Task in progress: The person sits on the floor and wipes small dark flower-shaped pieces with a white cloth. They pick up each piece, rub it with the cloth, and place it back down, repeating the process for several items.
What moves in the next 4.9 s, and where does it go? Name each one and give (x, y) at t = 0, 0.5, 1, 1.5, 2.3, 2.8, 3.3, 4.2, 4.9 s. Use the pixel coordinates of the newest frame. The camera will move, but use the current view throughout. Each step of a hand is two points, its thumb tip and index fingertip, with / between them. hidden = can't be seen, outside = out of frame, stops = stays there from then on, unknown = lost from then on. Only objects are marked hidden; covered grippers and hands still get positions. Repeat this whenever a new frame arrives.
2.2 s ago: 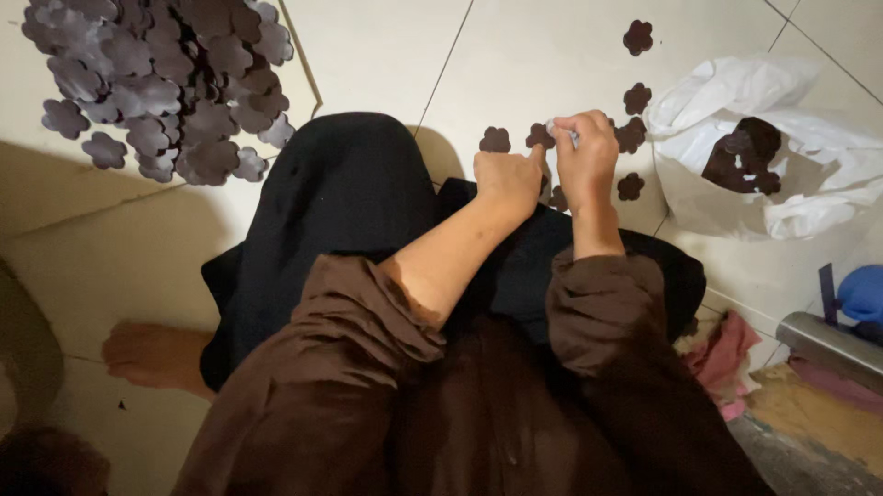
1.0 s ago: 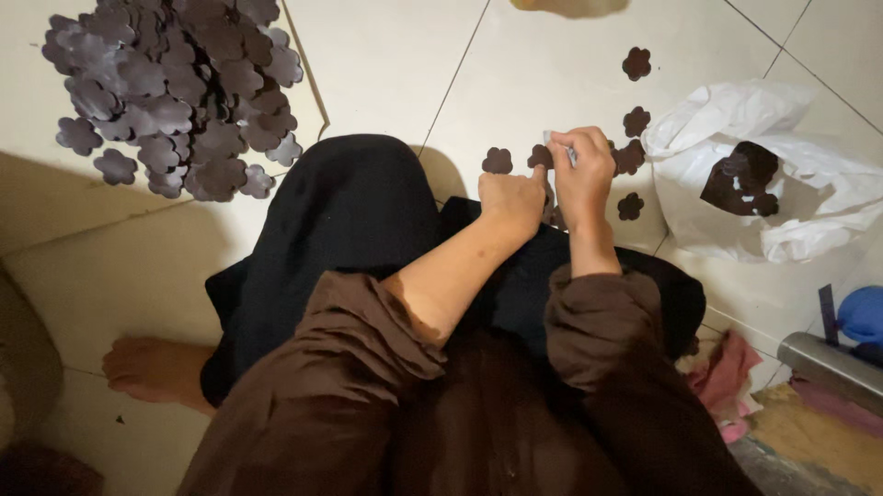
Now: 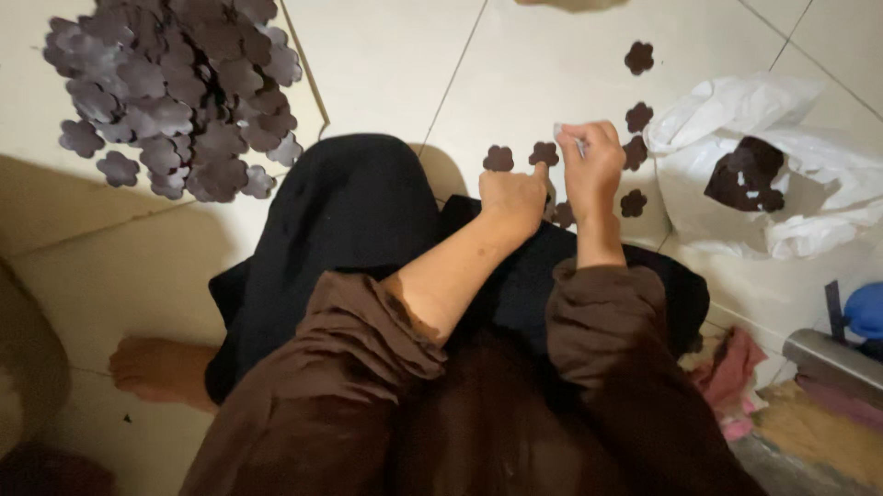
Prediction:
small white cloth: (563, 132) (546, 145) (552, 140) (580, 122) (581, 135) (555, 150) (565, 160) (590, 145) (555, 153)
dark brown flower-shaped piece: (544, 154) (541, 155) (540, 154) (540, 113) (540, 151) (541, 155) (542, 151) stops
left hand: (529, 198)/(538, 165) (527, 198)/(539, 164) (527, 197)/(534, 174) (548, 142)/(553, 134) (530, 126)/(523, 131) (533, 126)/(525, 121) (531, 127)/(526, 122) (529, 169)/(530, 174) (516, 203)/(536, 153)
right hand: (559, 138)/(565, 135) (551, 142)/(555, 143) (552, 142)/(556, 140) (580, 127)/(586, 121) (575, 143)/(581, 138) (555, 151)/(558, 151) (558, 159)/(562, 157) (584, 151)/(592, 145) (553, 157)/(559, 154)

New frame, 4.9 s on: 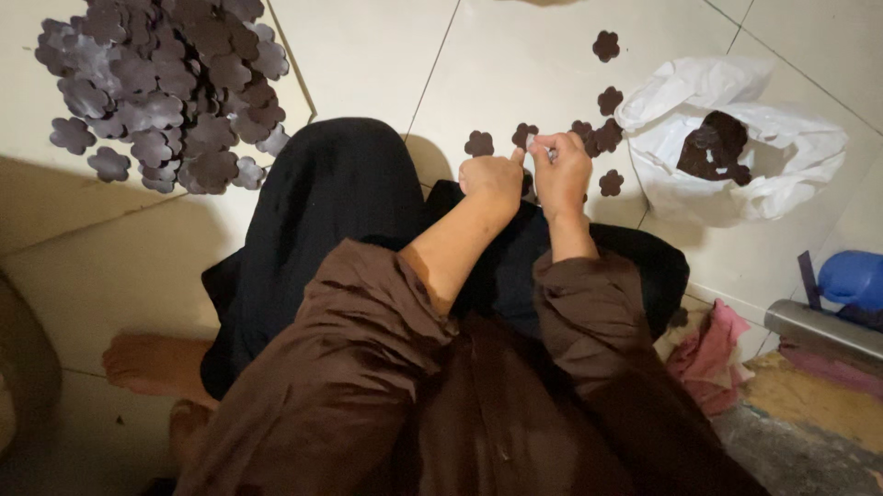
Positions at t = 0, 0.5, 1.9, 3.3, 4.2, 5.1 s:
small white cloth: (535, 143) (557, 131) (532, 133) (537, 119) (542, 119) (544, 142)
left hand: (501, 194)/(518, 146) (505, 194)/(519, 146) (513, 204)/(516, 158) (514, 203)/(519, 184) (512, 203)/(521, 177) (515, 200)/(519, 147)
right hand: (533, 147)/(539, 144) (553, 137)/(556, 132) (519, 130)/(523, 129) (532, 119)/(535, 120) (538, 121)/(544, 120) (538, 140)/(545, 140)

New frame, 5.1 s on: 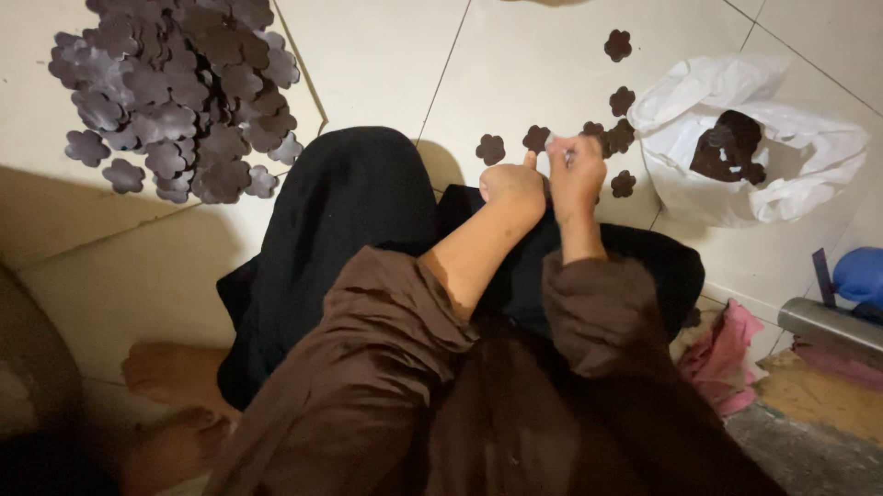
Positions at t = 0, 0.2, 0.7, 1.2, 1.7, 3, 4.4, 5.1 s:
small white cloth: (555, 143) (554, 145) (548, 150) (546, 160) (548, 137) (535, 133) (567, 145) (547, 142)
left hand: (525, 202)/(528, 149) (522, 209)/(527, 170) (522, 203)/(529, 145) (521, 193)/(528, 144) (519, 195)/(528, 144) (517, 200)/(524, 142) (531, 126)/(535, 110) (526, 141)/(523, 137)
right hand: (549, 142)/(556, 141) (546, 144)/(554, 144) (546, 147)/(550, 145) (547, 149)/(550, 151) (540, 134)/(548, 135) (529, 131)/(535, 134) (562, 140)/(566, 138) (542, 143)/(546, 144)

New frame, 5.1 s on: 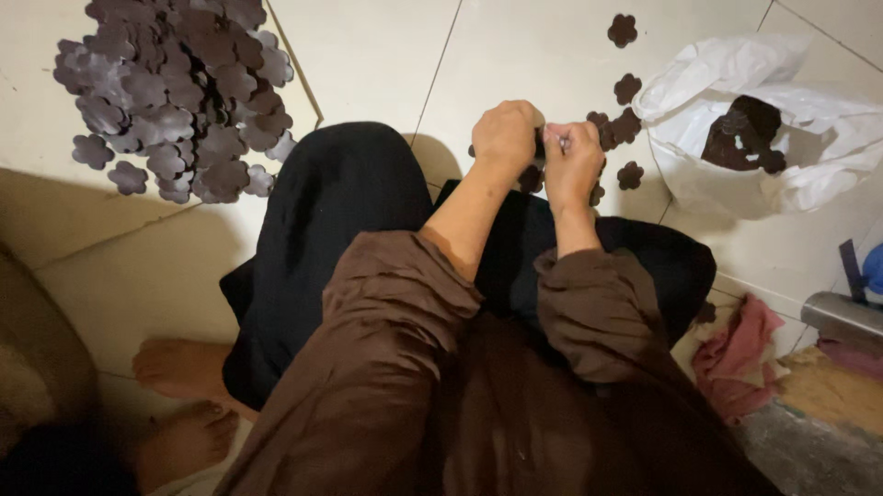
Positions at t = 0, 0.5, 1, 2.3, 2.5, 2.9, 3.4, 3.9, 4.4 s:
small white cloth: (553, 134) (551, 148) (551, 149) (548, 156) (555, 156) (599, 153) (598, 152) (599, 153) (577, 97)
dark brown flower-shaped piece: (537, 141) (536, 141) (536, 141) (537, 140) (538, 137) (572, 66) (194, 67) hidden hidden
left hand: (531, 133)/(529, 128) (530, 136)/(523, 122) (528, 141)/(522, 124) (533, 132)/(523, 123) (536, 118)/(527, 105) (554, 65)/(544, 55) (188, 58)/(160, 37) (477, 85)/(479, 57) (548, 164)/(548, 148)
right hand: (548, 134)/(552, 135) (546, 151)/(549, 148) (549, 154)/(553, 153) (543, 155)/(547, 154) (551, 151)/(555, 151) (611, 128)/(613, 124) (608, 127)/(612, 125) (608, 127)/(612, 125) (570, 97)/(578, 87)

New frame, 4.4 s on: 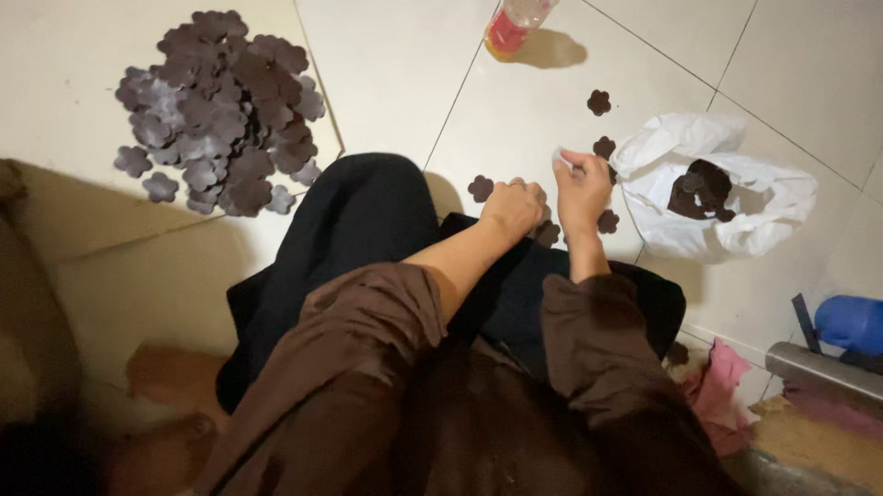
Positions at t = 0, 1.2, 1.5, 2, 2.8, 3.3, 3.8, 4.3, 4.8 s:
small white cloth: (561, 157) (560, 140) (539, 178) (547, 166) (530, 176) (535, 181) stops
left hand: (536, 213)/(535, 199) (524, 189)/(527, 176) (511, 217)/(517, 196) (518, 216)/(518, 198) (512, 243)/(517, 195) (514, 244)/(519, 190) (517, 243)/(520, 189) (518, 231)/(520, 188) (517, 234)/(521, 186)
right hand: (556, 156)/(562, 149) (556, 144)/(559, 138) (539, 181)/(541, 174) (543, 169)/(546, 166) (530, 177)/(527, 171) (537, 181)/(536, 176) (538, 184)/(543, 183) stops

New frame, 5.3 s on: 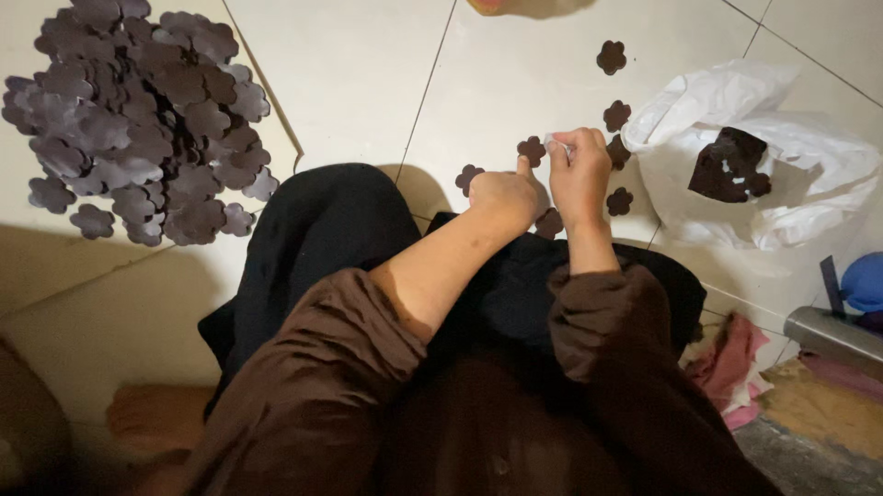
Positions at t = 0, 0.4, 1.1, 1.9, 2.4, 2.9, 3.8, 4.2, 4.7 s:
left hand: (517, 208)/(517, 153) (515, 211)/(520, 153) (515, 210)/(519, 154) (515, 215)/(517, 159) (531, 179)/(516, 149) (519, 204)/(519, 183) (507, 187)/(515, 139) (512, 186)/(513, 134) (501, 184)/(516, 135)
right hand: (553, 147)/(557, 145) (539, 149)/(542, 142) (528, 140)/(530, 136) (549, 132)/(552, 132) (556, 151)/(563, 152) (544, 139)/(549, 132) (539, 149)/(543, 150) (540, 156)/(545, 154) (533, 151)/(540, 152)

